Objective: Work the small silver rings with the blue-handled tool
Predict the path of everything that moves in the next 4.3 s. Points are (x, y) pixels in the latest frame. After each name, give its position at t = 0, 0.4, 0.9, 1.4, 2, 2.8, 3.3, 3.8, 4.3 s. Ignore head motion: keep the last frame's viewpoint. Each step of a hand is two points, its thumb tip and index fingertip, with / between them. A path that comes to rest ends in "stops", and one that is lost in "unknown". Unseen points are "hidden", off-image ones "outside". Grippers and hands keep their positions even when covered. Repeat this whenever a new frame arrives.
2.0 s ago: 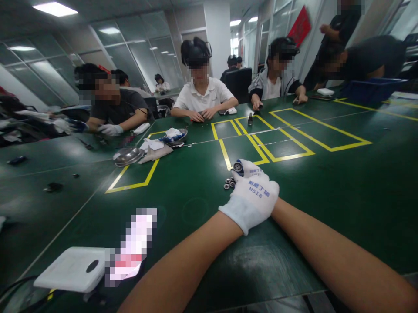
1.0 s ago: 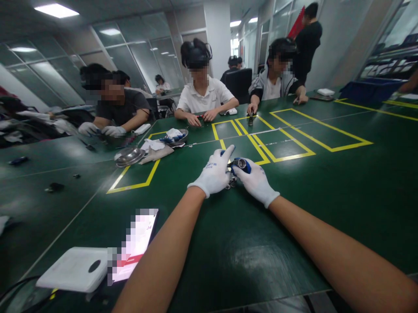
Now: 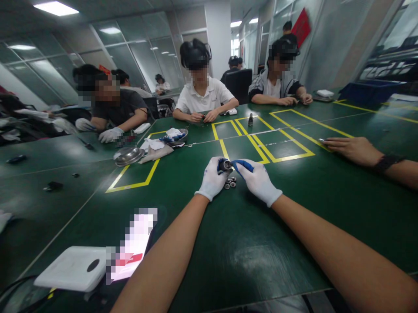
black cylindrical part with metal end: (225, 165) (231, 163) (238, 166) (240, 165) (251, 157) (246, 162) (243, 165) (206, 162) (208, 165)
black cylindrical part with metal end: hidden (335, 145) (335, 145) (335, 145) (335, 145) (335, 145) (335, 145) (322, 146) (315, 147)
left hand: (230, 169)/(225, 161) (230, 168)/(232, 158) (234, 171)/(238, 157) (234, 173)/(237, 155) (278, 206)/(267, 200) (267, 191)/(268, 186) (231, 174)/(242, 158) (211, 166)/(208, 158) (211, 169)/(211, 163)
right hand: (237, 163)/(233, 166) (232, 167)/(232, 163) (235, 164)/(230, 164) (233, 168)/(232, 163) (253, 151)/(254, 152) unknown

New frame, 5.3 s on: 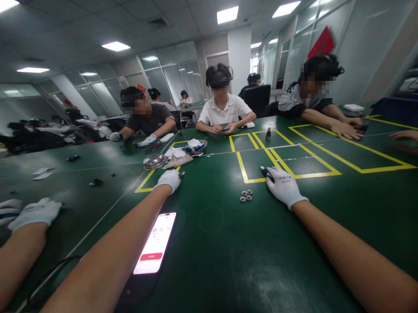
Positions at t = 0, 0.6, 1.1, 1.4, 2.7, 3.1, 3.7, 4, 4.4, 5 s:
black cylindrical part with metal end: (180, 174) (128, 190) (127, 190) (127, 190) (150, 186) (150, 186) hidden hidden hidden hidden
black cylindrical part with metal end: (266, 173) (265, 172) (268, 173) (267, 173) (263, 179) (261, 179) (253, 177) (251, 177) (244, 174) (240, 174)
small silver ring: (250, 192) (250, 192) (250, 192) (250, 192) (250, 192) (250, 192) (250, 192) (250, 192) (250, 192) (246, 184)
left hand: (182, 178)/(180, 180) (126, 194)/(122, 196) unknown
right hand: (268, 177)/(265, 171) (268, 176)/(265, 171) (267, 179)/(265, 170) (267, 179)/(265, 170) (260, 182)/(257, 178) (259, 182)/(257, 178) (256, 176)/(256, 173) (252, 177)/(252, 172) (255, 178)/(252, 176) (253, 183)/(253, 181)

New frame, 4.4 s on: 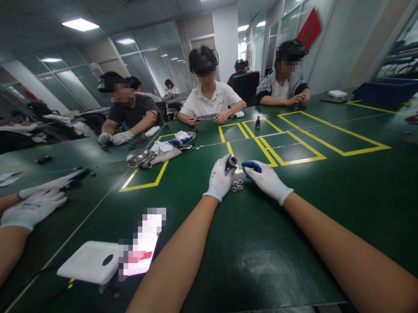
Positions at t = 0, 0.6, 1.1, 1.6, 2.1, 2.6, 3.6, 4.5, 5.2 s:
black cylindrical part with metal end: (231, 163) (226, 165) (230, 168) (229, 167) (230, 167) (230, 169) (227, 171) (226, 180) (230, 181)
small silver ring: (240, 183) (237, 175) (234, 168) (232, 167) (232, 167) (233, 168) (229, 170) (228, 179) (233, 180)
left hand: (234, 168)/(231, 155) (231, 169)/(229, 160) (234, 173)/(234, 164) (232, 171)/(233, 163) (231, 172)/(233, 163) (231, 172)/(234, 164) (229, 176)/(232, 166) (228, 185)/(230, 173) (235, 185)/(236, 174)
right hand: (245, 168)/(242, 165) (243, 173)/(243, 171) (240, 174)/(235, 169) (238, 175)/(233, 167) (237, 176)/(233, 169) (237, 177)/(233, 170) (235, 180)/(230, 174) (235, 192)/(229, 183) (240, 196)/(236, 191)

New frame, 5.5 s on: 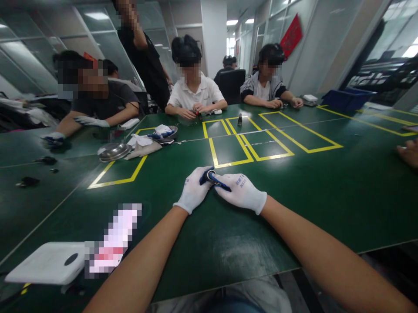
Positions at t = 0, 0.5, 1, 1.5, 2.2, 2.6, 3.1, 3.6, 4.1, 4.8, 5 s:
right hand: (216, 189)/(213, 185) (216, 189)/(213, 188) (216, 189)/(212, 187) (216, 189)/(214, 189) (216, 188)/(215, 189) (216, 188)/(213, 188) (217, 188)/(208, 179) (216, 189)/(208, 183) (215, 190)/(207, 181) (218, 183)/(211, 175) (217, 183)/(212, 179)

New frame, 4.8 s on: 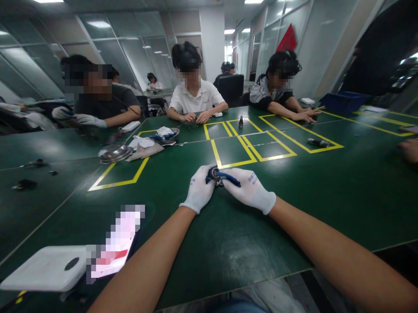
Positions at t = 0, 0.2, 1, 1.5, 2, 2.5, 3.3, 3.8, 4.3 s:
right hand: (224, 180)/(216, 173) (224, 179)/(218, 176) (221, 185)/(218, 187) (222, 182)/(218, 184) (222, 182)/(220, 186) (221, 186)/(218, 189) (222, 183)/(221, 187) (222, 182)/(217, 183) (230, 172)/(227, 166)

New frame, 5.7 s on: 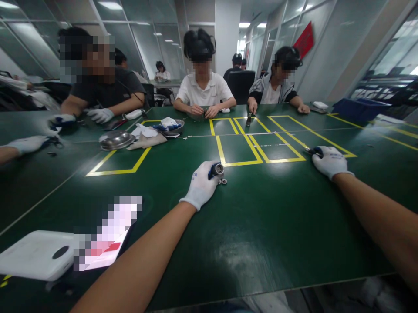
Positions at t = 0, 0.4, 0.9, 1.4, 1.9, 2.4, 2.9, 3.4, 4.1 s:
black cylindrical part with metal end: (217, 170) (211, 166) (202, 162) (197, 161) (198, 161) (127, 163) (80, 170) (79, 169) (90, 147)
black cylindrical part with metal end: (315, 152) (277, 157) (243, 160) (241, 160) stops
small silver ring: (219, 169) (213, 165) (203, 160) (197, 158) (199, 161) hidden hidden hidden hidden
left hand: (221, 174)/(220, 164) (214, 171)/(213, 160) (212, 165)/(204, 158) (208, 161)/(201, 160) (204, 167)/(202, 160) (134, 164)/(126, 165) (88, 170)/(75, 175) (83, 172)/(66, 174) (94, 149)/(84, 141)
right hand: (313, 155)/(317, 149) (277, 160)/(278, 156) (242, 164)/(241, 159) stops

